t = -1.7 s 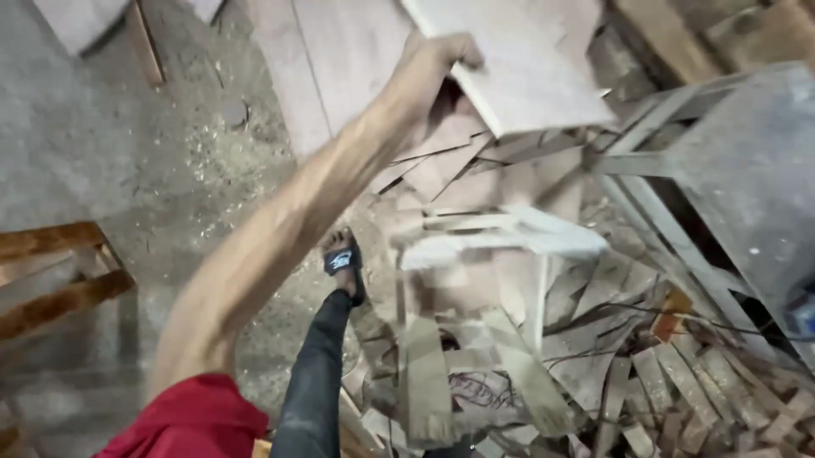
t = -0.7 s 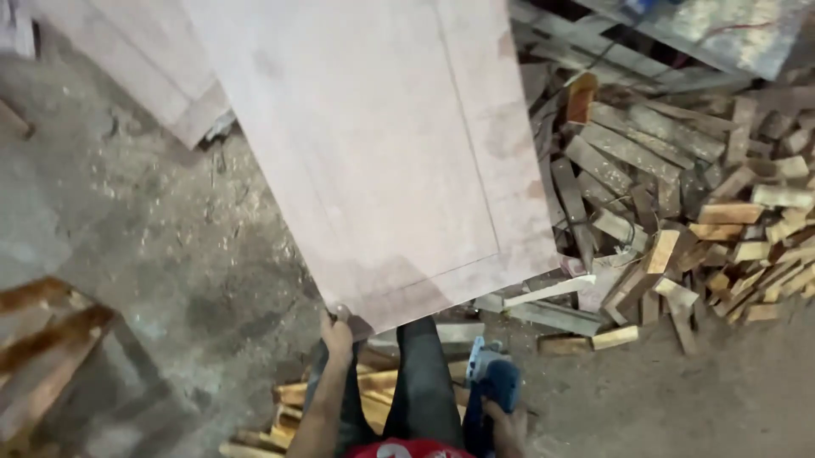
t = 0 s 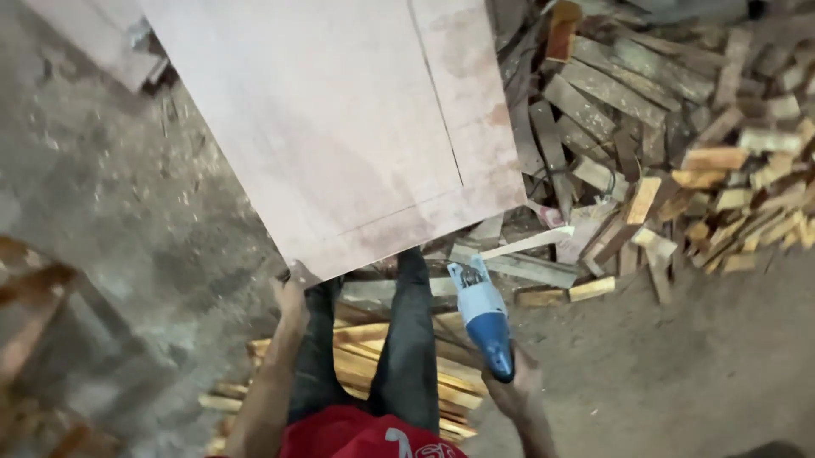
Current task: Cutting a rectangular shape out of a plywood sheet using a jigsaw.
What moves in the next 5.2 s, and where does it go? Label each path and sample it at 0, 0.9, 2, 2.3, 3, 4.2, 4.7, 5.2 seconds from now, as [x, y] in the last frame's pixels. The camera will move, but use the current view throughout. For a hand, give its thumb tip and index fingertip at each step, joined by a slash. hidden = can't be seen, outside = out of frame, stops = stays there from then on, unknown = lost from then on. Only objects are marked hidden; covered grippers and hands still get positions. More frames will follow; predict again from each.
marked plywood sheet: [350, 108] [382, 149] [373, 144] [384, 132] [373, 105] [377, 101] [369, 123] [356, 106]
blue corded jigsaw: [483, 316] [528, 209] [488, 188] [462, 170] [464, 168] [456, 176] [454, 190] [453, 208]
left hand: [294, 264]/[291, 264] [393, 239]/[397, 236] [387, 235]/[393, 235] [393, 231]/[399, 237] [422, 233]/[423, 226] [428, 231]/[430, 223] [432, 231]/[426, 234] [436, 224]/[431, 229]
right hand: [490, 364]/[503, 342] [571, 259]/[523, 236] [515, 217]/[485, 217] [492, 199]/[470, 203] [508, 190]/[471, 189] [505, 199]/[461, 195] [493, 196]/[465, 193] [491, 212]/[475, 203]

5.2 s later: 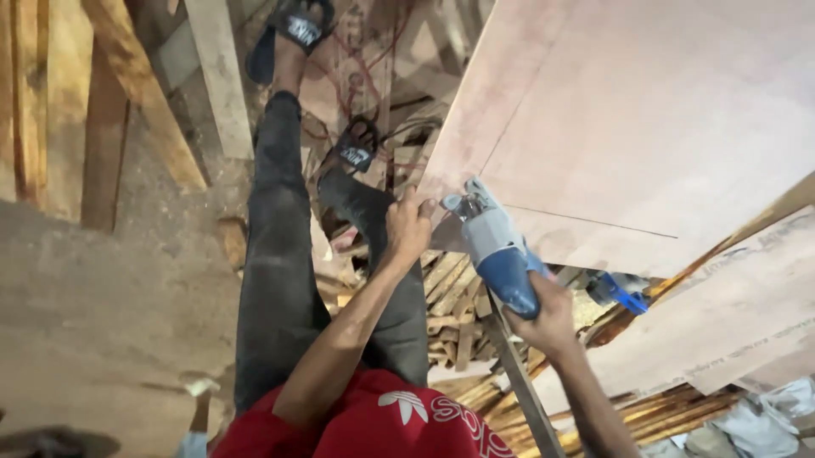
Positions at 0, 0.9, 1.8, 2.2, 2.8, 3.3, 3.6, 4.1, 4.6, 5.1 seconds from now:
marked plywood sheet: [630, 134] [642, 108] [635, 70] [641, 59] [667, 41] [687, 19] [694, 1] outside outside outside
blue corded jigsaw: [499, 252] [457, 267] [465, 254] [475, 243] [504, 210] [542, 186] [578, 166] [627, 129] [648, 91] [632, 51]
left hand: [434, 201]/[418, 187] [435, 204]/[420, 196] [434, 207]/[420, 190] [435, 199]/[422, 189] [443, 195]/[421, 164] [448, 201]/[428, 169] [452, 195]/[435, 169] [467, 199]/[446, 177] [464, 202]/[447, 172] [461, 214]/[445, 171]
right hand: [508, 304]/[520, 287] [455, 300]/[470, 286] [477, 289]/[482, 276] [490, 281]/[496, 267] [522, 248]/[534, 229] [574, 224]/[581, 207] [611, 204]/[621, 185] [674, 157]/[678, 139] [708, 110]/[713, 95] [683, 61]/[689, 48]

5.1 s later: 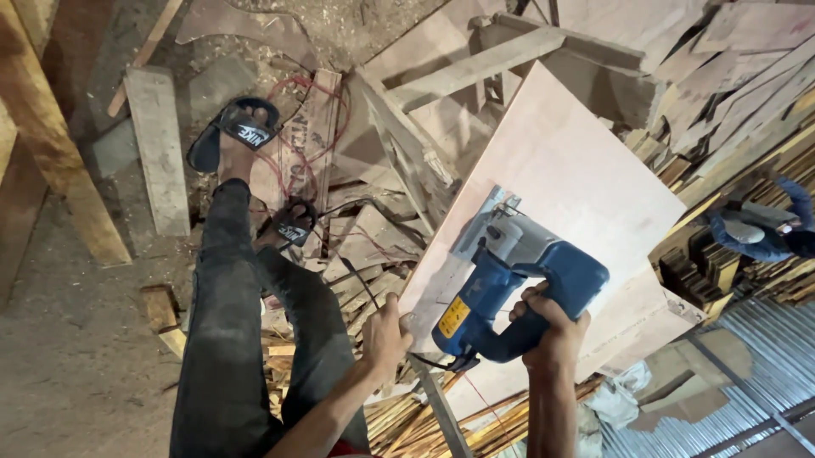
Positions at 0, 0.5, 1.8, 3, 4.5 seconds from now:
marked plywood sheet: [554, 197] [554, 188] [564, 180] [676, 215] [575, 232]
blue corded jigsaw: [512, 280] [506, 256] [522, 228] [539, 218] [587, 160]
left hand: [405, 328]/[393, 295] [398, 309]/[387, 282] [386, 295]/[378, 272] [590, 78]/[600, 40] [537, 98]/[507, 84]
right hand: [536, 297]/[540, 285] [523, 282]/[527, 270] [543, 253]/[549, 243] [537, 250]/[536, 247] [597, 170]/[588, 174]

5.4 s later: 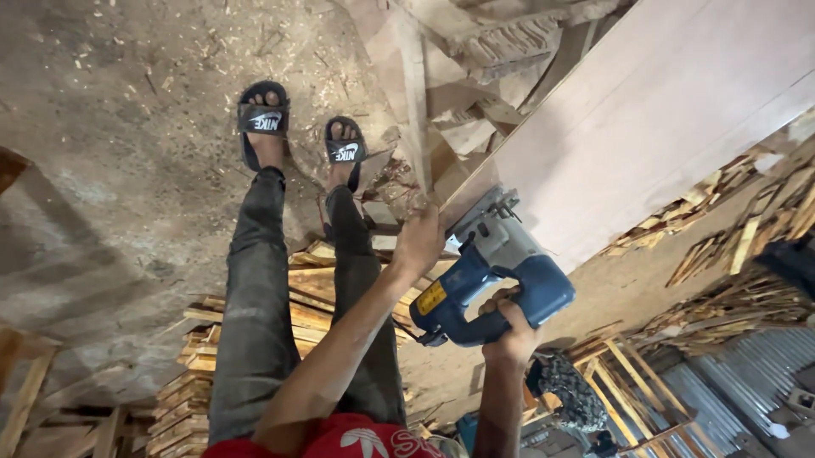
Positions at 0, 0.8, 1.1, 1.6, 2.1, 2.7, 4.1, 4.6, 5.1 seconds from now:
marked plywood sheet: [649, 114] [648, 119] [652, 108] [651, 100] [664, 79] [671, 70] [670, 61] [666, 71] [674, 70]
blue corded jigsaw: [490, 274] [507, 282] [517, 280] [522, 280] [540, 270] [549, 260] [564, 241] [572, 236] [582, 222]
left hand: [440, 221]/[433, 216] [447, 243]/[436, 248] [452, 254]/[443, 261] [456, 265]/[450, 266] [468, 271]/[467, 269] [474, 271]/[471, 269] [487, 280]/[478, 276] stops
right hand: [503, 303]/[515, 289] [517, 311]/[525, 296] [530, 311]/[536, 298] [534, 306]/[542, 293] [553, 294]/[560, 282] [566, 285]/[575, 271] [581, 269]/[590, 250] [590, 257]/[596, 242] [600, 242]/[609, 227]

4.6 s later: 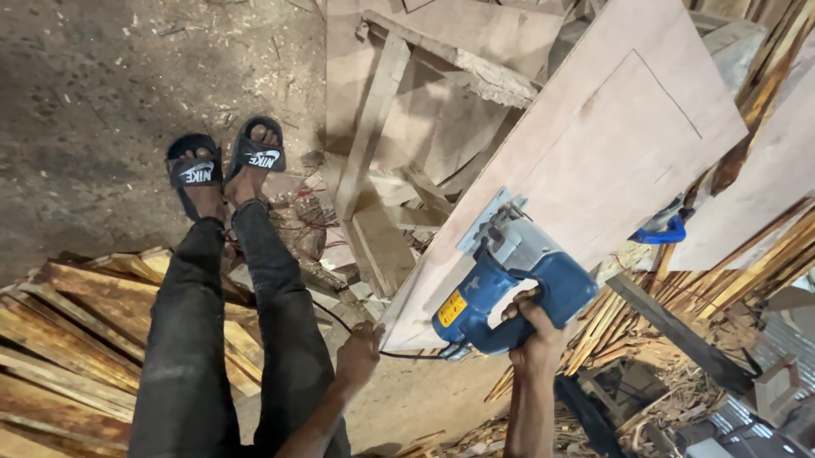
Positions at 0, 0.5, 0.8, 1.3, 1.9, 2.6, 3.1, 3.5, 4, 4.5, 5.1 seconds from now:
marked plywood sheet: [579, 178] [582, 176] [579, 175] [582, 186] [541, 220] [538, 209] [545, 201] [544, 202] [539, 204] [534, 206] [528, 211]
blue corded jigsaw: [512, 280] [527, 266] [535, 256] [532, 266] [476, 303] [500, 285] [514, 269] [527, 253] [538, 237] [557, 217] [555, 207]
left hand: [380, 330]/[372, 332] [383, 330]/[373, 329] [384, 331]/[373, 330] [398, 313]/[394, 308] [372, 350]/[366, 345] [382, 355]/[377, 347] [385, 351]/[379, 345] [382, 355]/[381, 346] [382, 354]/[383, 342] [383, 355]/[384, 345] [395, 353]/[392, 341]
right hand: [526, 304]/[533, 291] [541, 288]/[550, 275] [551, 279]/[559, 265] [548, 283]/[554, 265] [482, 328]/[491, 315] [513, 315]/[519, 300] [530, 295]/[537, 282] [542, 281]/[549, 267] [554, 266]/[562, 249] [573, 243]/[582, 226] [571, 237]/[580, 218]

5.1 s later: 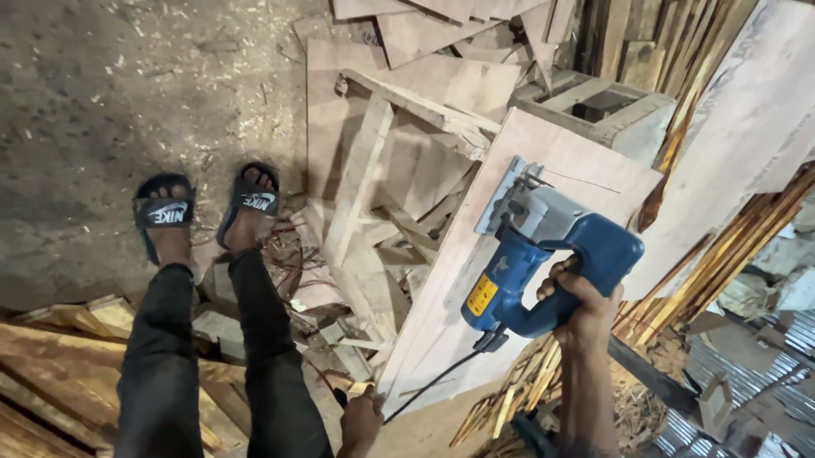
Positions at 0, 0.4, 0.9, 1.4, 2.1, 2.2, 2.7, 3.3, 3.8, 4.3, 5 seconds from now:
marked plywood sheet: [509, 254] [508, 262] [578, 276] [579, 235] [538, 250] [536, 249] [508, 273] [508, 273] [508, 273] [508, 273] [518, 259]
blue corded jigsaw: [548, 252] [552, 245] [557, 249] [531, 229] [527, 219] [518, 220] [531, 208] [598, 293] [581, 259] [541, 215] [531, 191]
left hand: [377, 403]/[372, 390] [377, 407]/[375, 389] [371, 359]/[361, 347] [535, 121]/[517, 109] [492, 141]/[471, 133] [505, 140]/[480, 130] [600, 179]/[593, 151] [634, 286]/[623, 253] [600, 241]/[617, 208] [523, 128]/[504, 106] [484, 140]/[468, 129]
right hand: [565, 279]/[569, 261] [572, 269]/[576, 254] [567, 267]/[570, 260] [533, 263]/[531, 266] [534, 249]/[531, 248] [526, 253]/[525, 253] [532, 232]/[527, 236] [362, 457]/[372, 435] [467, 384]/[475, 371] [544, 229]/[531, 236] [547, 212]/[537, 222]

